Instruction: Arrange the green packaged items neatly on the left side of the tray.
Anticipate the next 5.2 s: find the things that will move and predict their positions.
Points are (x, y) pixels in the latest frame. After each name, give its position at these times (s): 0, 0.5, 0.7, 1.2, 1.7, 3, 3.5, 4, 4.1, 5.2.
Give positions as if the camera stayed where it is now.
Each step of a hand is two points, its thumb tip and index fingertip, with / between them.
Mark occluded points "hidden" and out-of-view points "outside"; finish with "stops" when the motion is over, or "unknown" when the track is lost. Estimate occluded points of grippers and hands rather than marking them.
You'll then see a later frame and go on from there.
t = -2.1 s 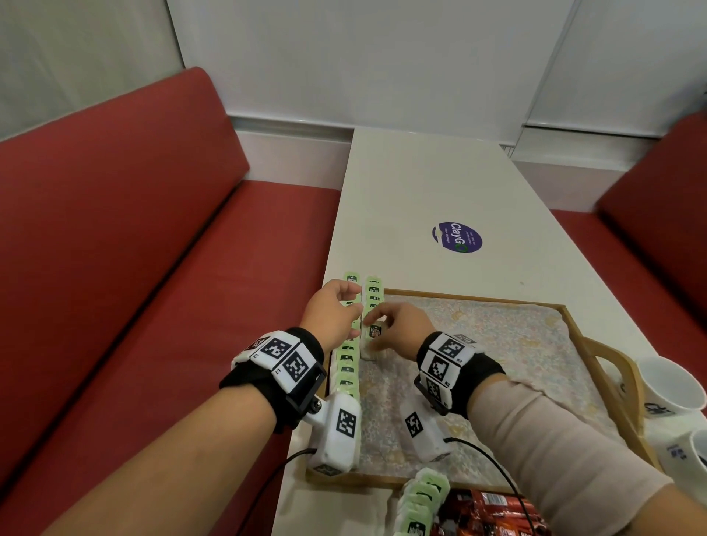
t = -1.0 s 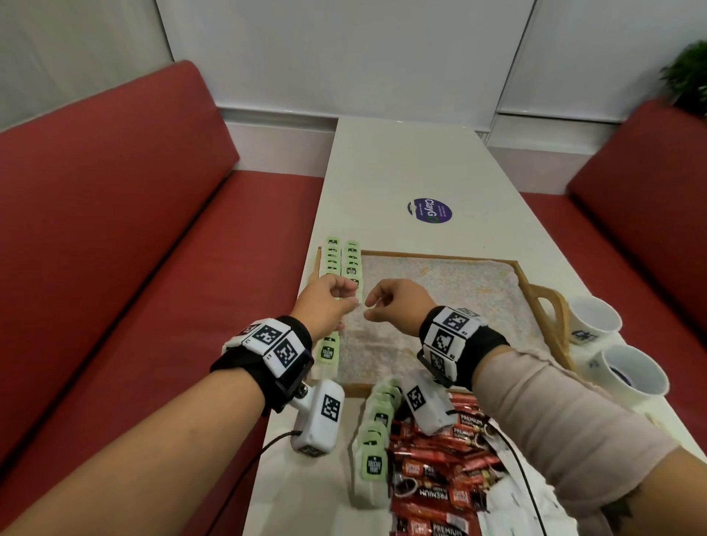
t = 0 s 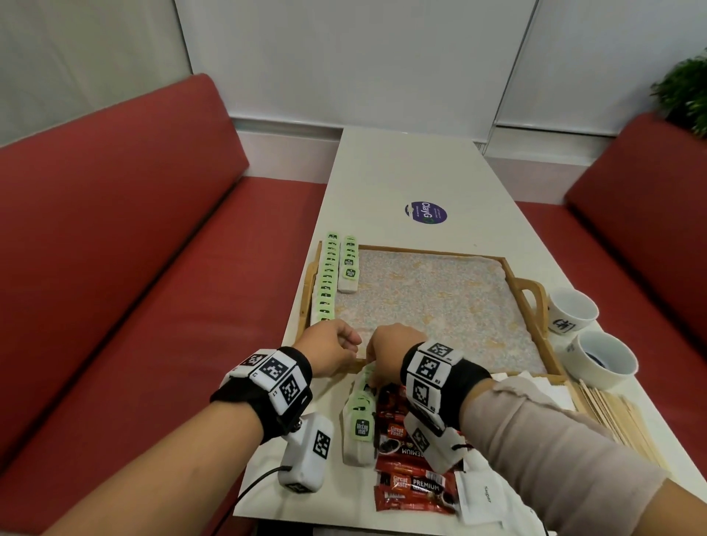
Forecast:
bunch of green-tagged tea bags: (366, 381) (357, 341) (357, 300) (340, 281) (327, 279) (324, 235) (328, 235) (325, 234) (324, 235) (328, 239)
left hand: (354, 354)/(358, 342) (375, 316)/(366, 300) (374, 321)/(367, 291) (356, 296)/(352, 277) (344, 288)/(344, 275) (333, 234)/(331, 230) (338, 231)/(336, 227) (332, 228)/(330, 226) (330, 228)/(330, 227) (334, 231)/(332, 231)
right hand: (370, 377)/(373, 364) (364, 319)/(367, 316) (357, 300)/(363, 293) (356, 249)/(355, 265) (350, 284)/(354, 293) (354, 294)/(356, 285) (347, 289)/(354, 289) (348, 277)/(356, 282) (349, 277)/(357, 283) (348, 263)/(359, 271)

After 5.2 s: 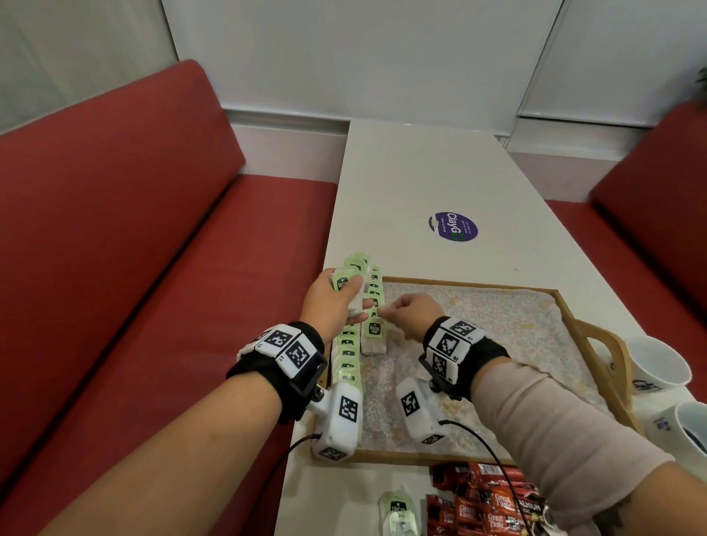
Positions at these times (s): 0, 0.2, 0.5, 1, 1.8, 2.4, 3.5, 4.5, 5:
green-tagged tea bag: hidden hidden (379, 274) (378, 337) (373, 348) (374, 348) hidden hidden hidden
green-tagged tea bag: hidden hidden hidden hidden hidden (368, 280) (374, 355) stops
left hand: (359, 274)/(356, 273) (362, 277)/(361, 274) (360, 279)/(362, 277) (352, 277)/(354, 279) (352, 277)/(352, 277) (355, 287)/(365, 280) (346, 286)/(356, 281) (351, 283)/(354, 279) (345, 281)/(349, 281)
right hand: (374, 309)/(388, 319) (382, 268)/(379, 279) (393, 269)/(393, 276) (388, 327)/(391, 335) (378, 341)/(386, 348) (379, 277)/(378, 286) (379, 343)/(385, 348) (368, 287)/(369, 298) (392, 310)/(393, 319)

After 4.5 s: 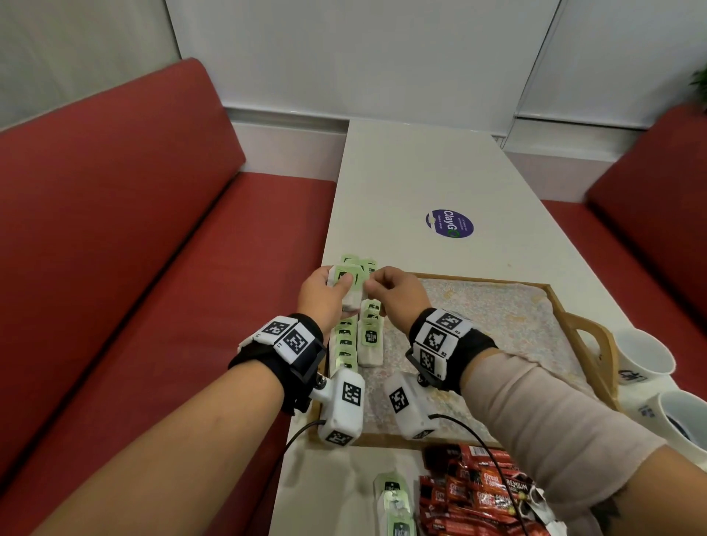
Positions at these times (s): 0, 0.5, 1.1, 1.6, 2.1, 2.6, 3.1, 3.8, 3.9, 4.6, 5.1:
bunch of green-tagged tea bags: (347, 282) (343, 282) (345, 284) (344, 285) (346, 283) (345, 283) (352, 285) (334, 291) (334, 291) (347, 293) hidden
green-tagged tea bag: hidden (377, 300) (371, 352) (371, 354) (371, 355) (371, 355) (371, 355) hidden hidden hidden hidden
green-tagged tea bag: hidden hidden hidden hidden hidden hidden (370, 286) (370, 366) stops
left hand: (348, 275)/(351, 271) (342, 273)/(346, 273) (345, 273)/(348, 271) (344, 273)/(347, 272) (345, 274)/(348, 271) (345, 273)/(347, 272) (357, 276)/(359, 275) (338, 281)/(339, 282) (338, 281)/(339, 281) (357, 287)/(351, 287) (375, 308)/(374, 303)
right hand: (364, 278)/(365, 289) (387, 301)/(388, 309) (380, 355)/(386, 358) (370, 347)/(383, 340) (394, 316)/(398, 292) (387, 318)/(392, 293) (370, 292)/(368, 300) (375, 363)/(381, 374) (375, 365)/(384, 374) (361, 336)/(379, 333) (379, 331)/(389, 343)

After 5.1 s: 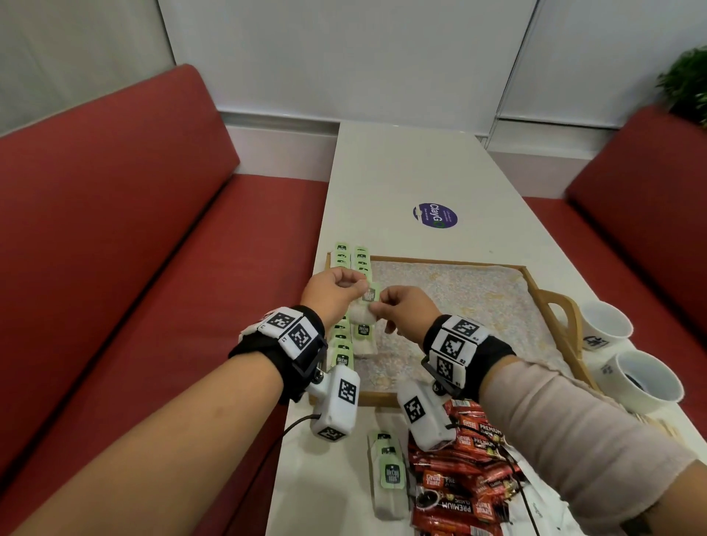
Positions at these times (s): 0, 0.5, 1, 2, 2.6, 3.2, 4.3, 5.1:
green-tagged tea bag: (365, 303) (366, 346) (365, 347) (366, 347) (366, 347) (366, 347) hidden hidden
small stack of green-tagged tea bags: (389, 475) (389, 475) (389, 475) (389, 475) (389, 475) (385, 470) (363, 340) (340, 316)
left hand: (366, 282)/(365, 278) (354, 305)/(357, 294) (355, 321)/(362, 310) (374, 384)/(377, 376) (370, 425)/(364, 435) (385, 469)/(375, 440) (369, 337)/(373, 331) (338, 308)/(340, 305)
right hand: (370, 304)/(379, 312) (370, 344)/(378, 352) (370, 348)/(381, 354) (382, 385)/(387, 379) (393, 463)/(400, 452) (398, 447)/(399, 450) (378, 357)/(395, 365) (375, 358)/(384, 355)

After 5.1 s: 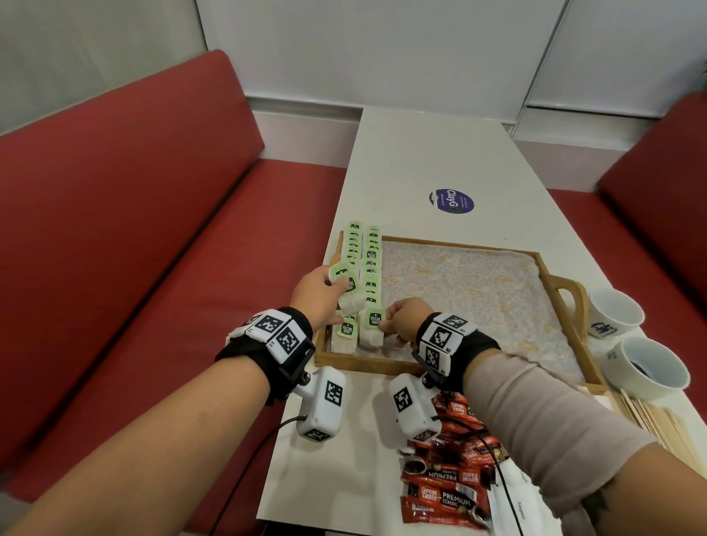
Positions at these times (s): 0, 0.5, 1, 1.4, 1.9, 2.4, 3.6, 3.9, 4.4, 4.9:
green-tagged tea bag: hidden hidden hidden (356, 312) (360, 315) (372, 335) (368, 342) hidden hidden hidden
green-tagged tea bag: hidden hidden hidden hidden hidden hidden (356, 314) (371, 316) (386, 312) (381, 324)
left hand: (345, 278)/(347, 275) (338, 277)/(342, 276) (339, 282)/(339, 279) (355, 293)/(350, 290) (352, 293)/(352, 292) (345, 288)/(344, 294) (351, 308)/(346, 310) (344, 343)/(348, 335) (366, 345)/(369, 340) (367, 347)/(367, 333)
right hand: (378, 327)/(386, 324) (372, 329)/(384, 328) (364, 324)/(368, 318) (360, 311)/(369, 315) (367, 311)/(373, 315) (376, 341)/(383, 328) (353, 317)/(362, 322) (370, 316)/(371, 319) (387, 313)/(395, 320) (379, 323)/(387, 333)

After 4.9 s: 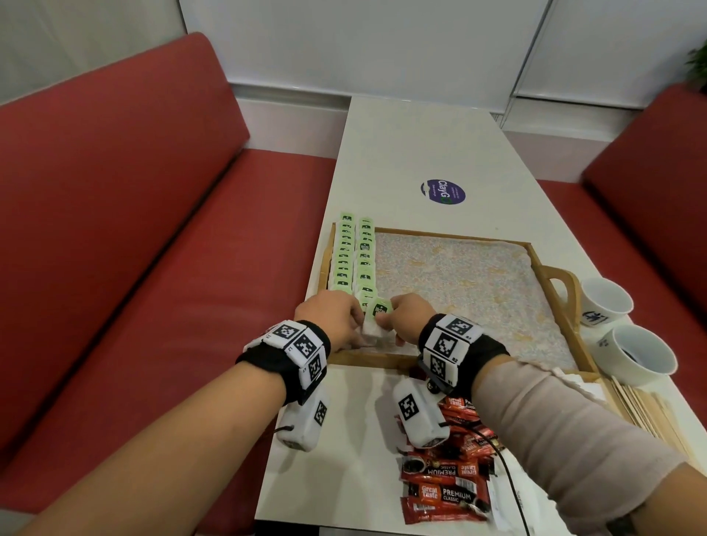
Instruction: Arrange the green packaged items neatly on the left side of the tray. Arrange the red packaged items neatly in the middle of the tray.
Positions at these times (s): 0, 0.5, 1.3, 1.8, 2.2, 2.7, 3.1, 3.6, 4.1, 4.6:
green-tagged tea bag: (377, 317) (366, 330) stops
bunch of red coffee sachets: (444, 463) (444, 463) (444, 463) (444, 463) (444, 463) (441, 473) (431, 468) (388, 430) (355, 423) (351, 413)
left hand: (363, 341)/(363, 327) (352, 333)/(351, 326) (362, 332)/(364, 306) (387, 353)/(387, 331) (417, 383)/(421, 364) (424, 477)/(430, 409) (414, 526)/(412, 405) (375, 476)/(371, 401) (344, 453)/(337, 407) (341, 444)/(335, 405)
right hand: (375, 317)/(383, 326) (362, 335)/(376, 332) (375, 317)/(367, 298) (403, 325)/(405, 310) (443, 371)/(444, 355) (449, 531)/(462, 414) (433, 529)/(445, 418) (397, 479)/(394, 396) (364, 465)/(356, 399) (357, 459)/(353, 410)

